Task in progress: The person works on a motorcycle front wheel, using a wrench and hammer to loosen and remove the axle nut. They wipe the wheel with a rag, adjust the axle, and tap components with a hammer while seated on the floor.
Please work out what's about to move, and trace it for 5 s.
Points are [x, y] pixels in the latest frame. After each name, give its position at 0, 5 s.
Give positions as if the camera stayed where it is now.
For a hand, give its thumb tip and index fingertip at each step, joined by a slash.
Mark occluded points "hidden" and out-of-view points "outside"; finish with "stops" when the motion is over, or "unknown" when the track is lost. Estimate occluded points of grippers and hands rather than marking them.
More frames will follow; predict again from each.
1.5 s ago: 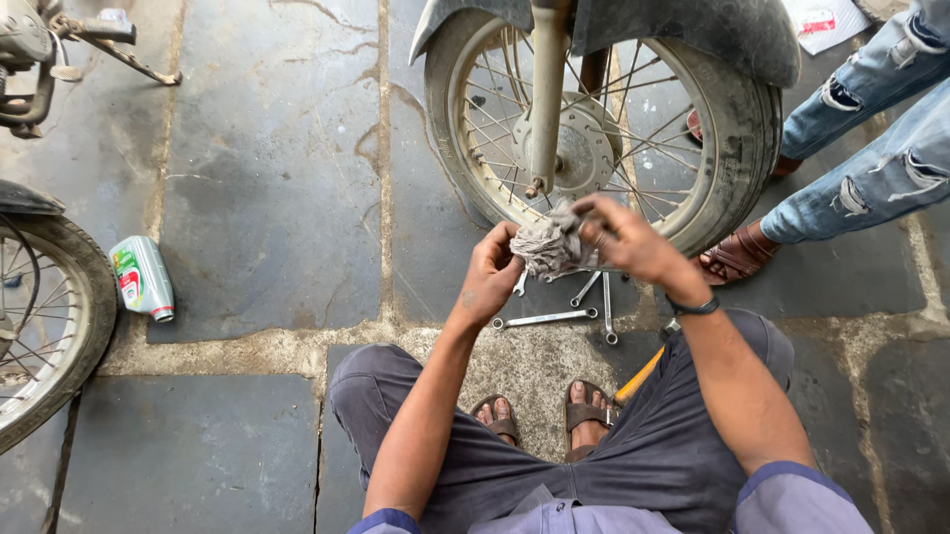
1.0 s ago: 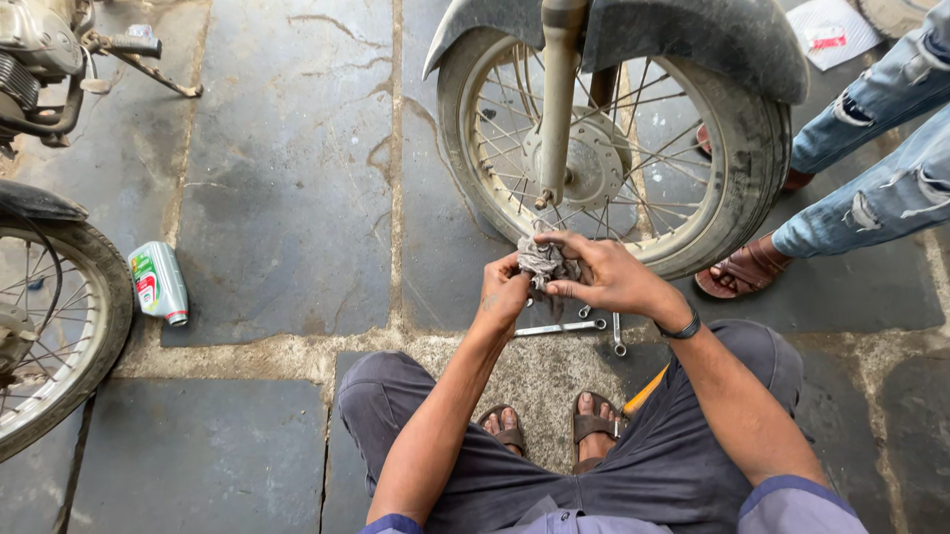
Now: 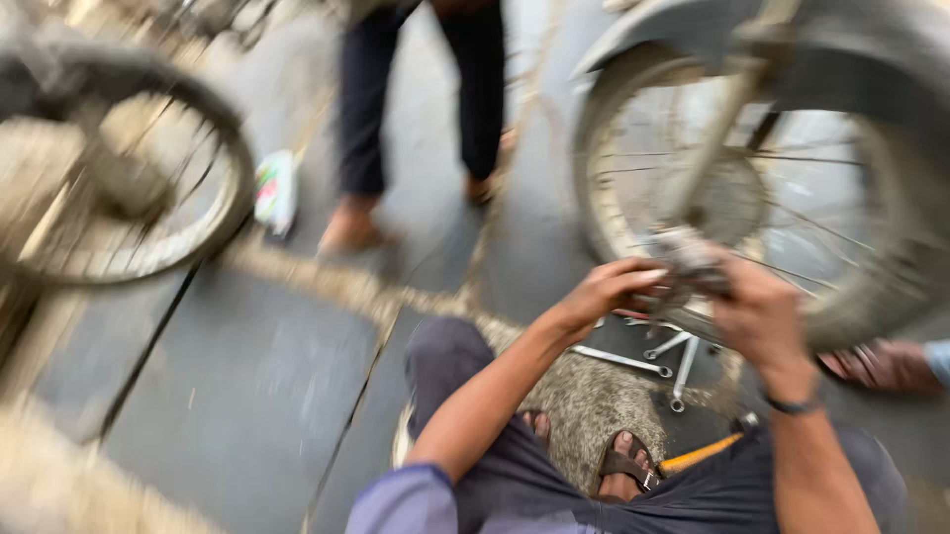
spoked motorcycle front wheel with grey fender: [727, 200] [661, 185]
left hand: [645, 275]/[662, 270] [487, 228]/[474, 195]

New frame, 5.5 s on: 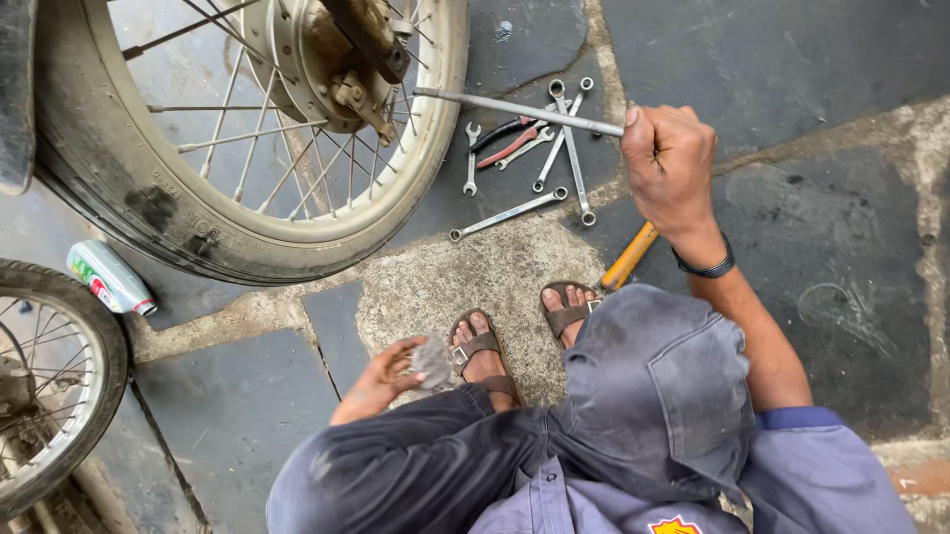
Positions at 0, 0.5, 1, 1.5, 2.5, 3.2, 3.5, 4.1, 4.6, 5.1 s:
grey cloth rag: [430, 360] [465, 354] [482, 355] stops
long steel rod: [537, 114] [514, 92] [515, 57] [522, 51] [521, 67] [518, 73] [513, 69] [506, 60] [475, 51] [470, 48]
hammer with yellow handle: [635, 249] [635, 249] [635, 249] [635, 249] [680, 224] [792, 223] [683, 200] [718, 204] [605, 182] [596, 166]
left hand: [424, 379]/[423, 343] [467, 366]/[462, 332] [390, 268]/[374, 226] [593, 69]/[590, 47] [609, 40]/[581, 90] [604, 48]/[577, 91] [598, 39]/[571, 85] [581, 24]/[556, 73] [545, 14]/[528, 61] [528, 11]/[513, 55]
right hand: [636, 111]/[648, 148] [597, 112]/[607, 140] [621, 40]/[619, 91] [659, 82]/[665, 2] [675, 198]/[675, 197] [740, 208]/[738, 183] [664, 204]/[668, 182] [680, 183]/[676, 170] [599, 180]/[605, 162] [591, 153]/[598, 138]

